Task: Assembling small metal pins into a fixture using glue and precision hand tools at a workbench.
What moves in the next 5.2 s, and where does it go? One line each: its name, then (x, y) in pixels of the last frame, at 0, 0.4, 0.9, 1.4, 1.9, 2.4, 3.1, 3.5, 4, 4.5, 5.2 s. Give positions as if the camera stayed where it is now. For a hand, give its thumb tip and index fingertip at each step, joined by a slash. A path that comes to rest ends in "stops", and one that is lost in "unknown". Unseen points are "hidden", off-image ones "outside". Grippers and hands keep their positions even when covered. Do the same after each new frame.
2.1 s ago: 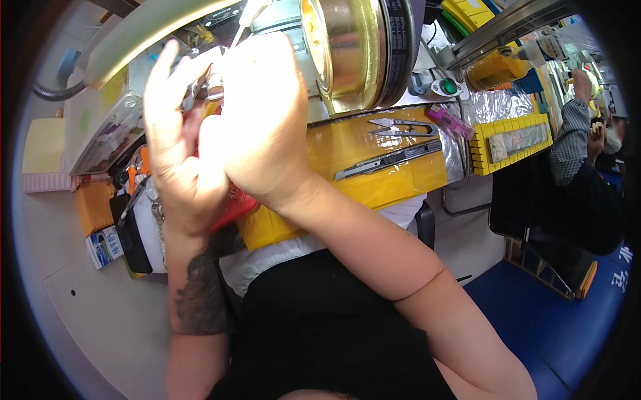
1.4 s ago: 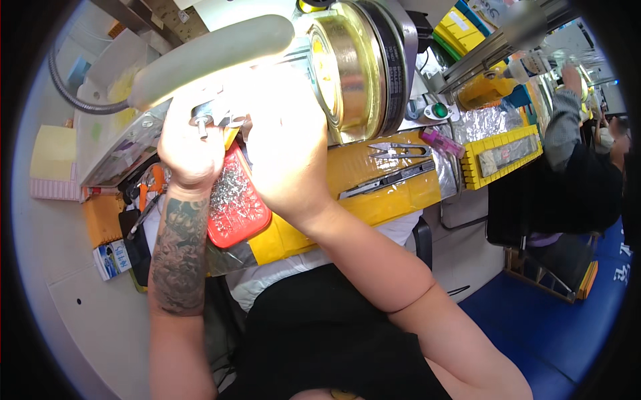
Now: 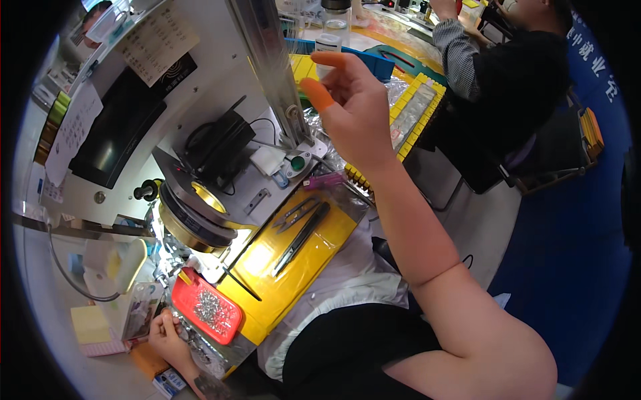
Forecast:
left hand: (164, 315)/(169, 315) (196, 339)/(193, 327) (282, 262)/(281, 254) (246, 311)/(249, 315) (253, 303)/(253, 302) (244, 296)/(241, 296) (190, 249)/(172, 233) (180, 266)/(176, 269) (145, 285)/(157, 295) (168, 288)/(168, 273) (161, 284)/(168, 283)
right hand: (308, 84)/(315, 74) (320, 164)/(319, 157) (281, 245)/(279, 238) (487, 130)/(477, 123) (272, 324)/(244, 299) (272, 201)/(271, 199) (214, 202)/(214, 206) (223, 198)/(220, 198) (226, 179)/(228, 172) (275, 129)/(284, 123) (312, 110)/(317, 111)

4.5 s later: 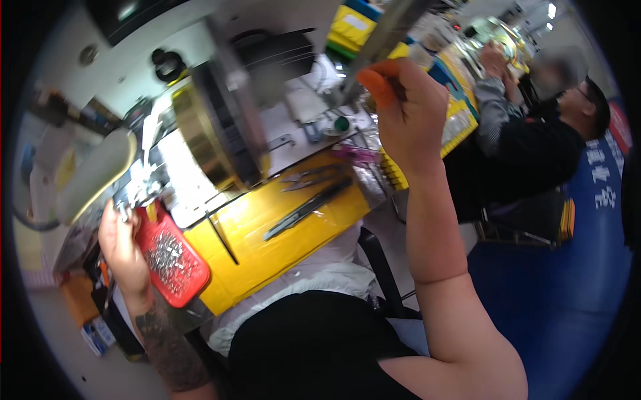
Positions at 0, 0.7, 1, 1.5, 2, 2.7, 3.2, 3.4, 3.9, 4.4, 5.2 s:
left hand: (125, 213)/(130, 193) (118, 207)/(127, 207) (123, 207)/(130, 224) (117, 170)/(121, 149) (146, 210)/(140, 202) (133, 157)/(141, 139) (128, 166)/(140, 154) (127, 169)/(125, 164) (177, 226)/(166, 219) (176, 220)/(171, 214) (171, 219)/(170, 219)
right hand: (360, 77)/(373, 77) (382, 80)/(383, 83) (468, 148)/(462, 149) (358, 224)/(357, 209) (169, 211)/(166, 203) (157, 159)/(155, 150) (162, 163)/(158, 158) (204, 237)/(197, 232) (238, 242)/(226, 233) (220, 213)/(206, 203) (218, 248)/(201, 240)

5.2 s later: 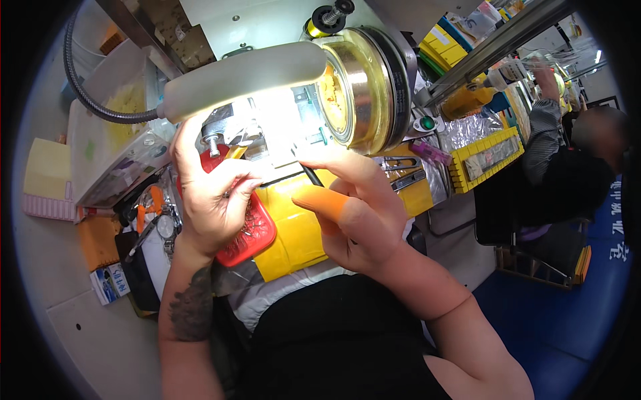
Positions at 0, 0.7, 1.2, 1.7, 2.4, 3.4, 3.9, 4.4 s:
metal thread snips: (399, 164) (399, 164) (399, 164) (412, 165) (429, 166) hidden hidden hidden
left hand: (245, 175)/(245, 174) (241, 178)/(242, 176) (250, 186)/(247, 180) (176, 141)/(169, 139) (199, 160)/(196, 150) (210, 147)/(213, 126) (207, 146)/(210, 150) (206, 147)/(211, 150)
right hand: (314, 208)/(305, 194) (396, 190)/(386, 161) (408, 161)/(407, 146) (410, 161)/(412, 154) (422, 155)/(426, 153) (427, 161)/(434, 153) (418, 163)/(423, 165) (415, 161)/(421, 164)

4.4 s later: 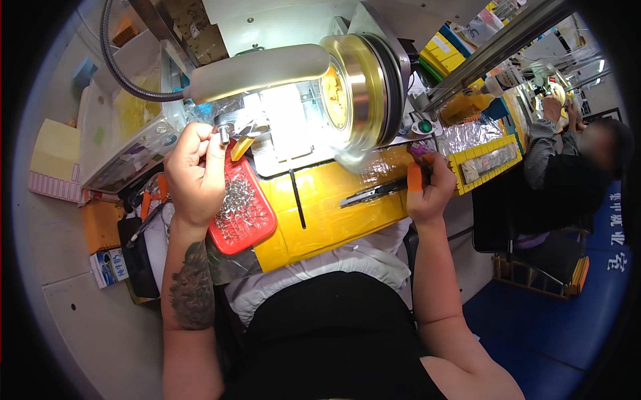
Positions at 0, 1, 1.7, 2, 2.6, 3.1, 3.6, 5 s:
metal thread snips: hidden hidden (291, 186) (288, 169) (290, 168) (295, 182) (365, 161) (379, 161)
yellow fixture lever: (241, 148) (241, 148) (241, 148) (241, 148) (241, 148) (241, 148) (241, 148) (218, 144)
left hand: (216, 138)/(220, 141) (214, 135)/(219, 140) (184, 106)/(203, 87) (188, 109)/(190, 98) (168, 113)/(191, 119) (133, 100)/(178, 78) (108, 68)/(116, 66) (216, 144)/(215, 106)
right hand: (413, 163)/(419, 166) (412, 163)/(420, 163) (305, 172)/(265, 204) (297, 137)/(268, 163) (285, 126)/(273, 155) (284, 147)/(274, 173) (367, 181)/(371, 162) (270, 111)/(268, 117)

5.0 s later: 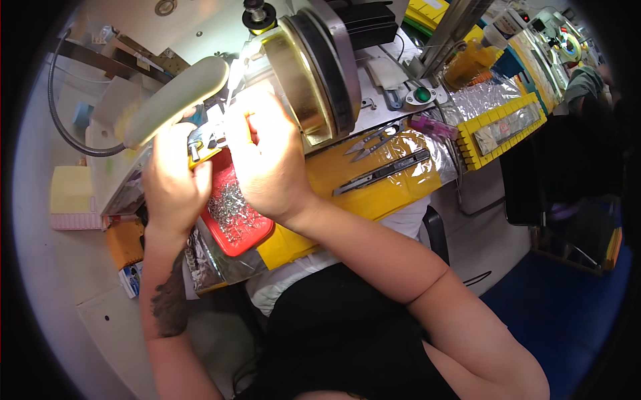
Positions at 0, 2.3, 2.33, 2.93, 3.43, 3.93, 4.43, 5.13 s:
black and silver utility knife: (382, 172) (382, 172) (382, 172) (382, 172) (382, 172) (382, 172) (377, 176) (375, 190)
white glue bottle: (501, 30) hidden hidden (311, 87) (429, 97) (543, 33) (504, 28) (504, 28)
yellow fixture lever: (203, 157) (180, 165) stops
left hand: (204, 156)/(191, 123) (243, 162)/(236, 157) (244, 162)/(237, 158) (246, 167)/(238, 163) (252, 169)/(244, 162) (235, 162)/(234, 159) (242, 160)/(241, 156) (247, 164)/(246, 158)

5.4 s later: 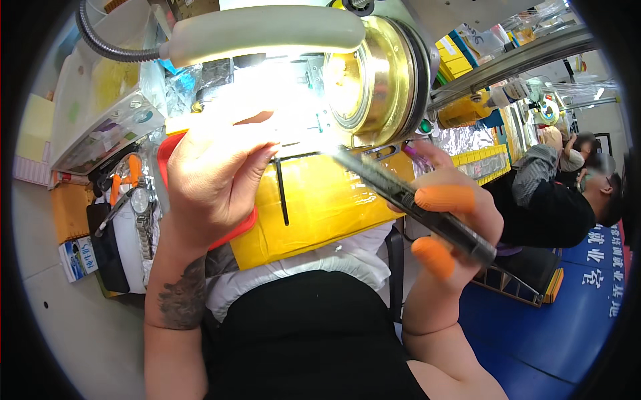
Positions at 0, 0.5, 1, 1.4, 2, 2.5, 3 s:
black and silver utility knife: (413, 204) (366, 213) (366, 211) (370, 212) (378, 185) stops
left hand: (260, 147)/(266, 138) (262, 145)/(266, 137) (264, 148)/(268, 135) (266, 150)/(271, 134) (275, 144)/(276, 138) (302, 88)/(293, 89) (270, 95)/(266, 93)
right hand: (393, 236)/(399, 200) (350, 209)/(357, 185) (346, 203)/(347, 185) (357, 211)/(359, 191) (413, 184)/(416, 164) (360, 90)/(343, 72) (373, 85)/(369, 76)

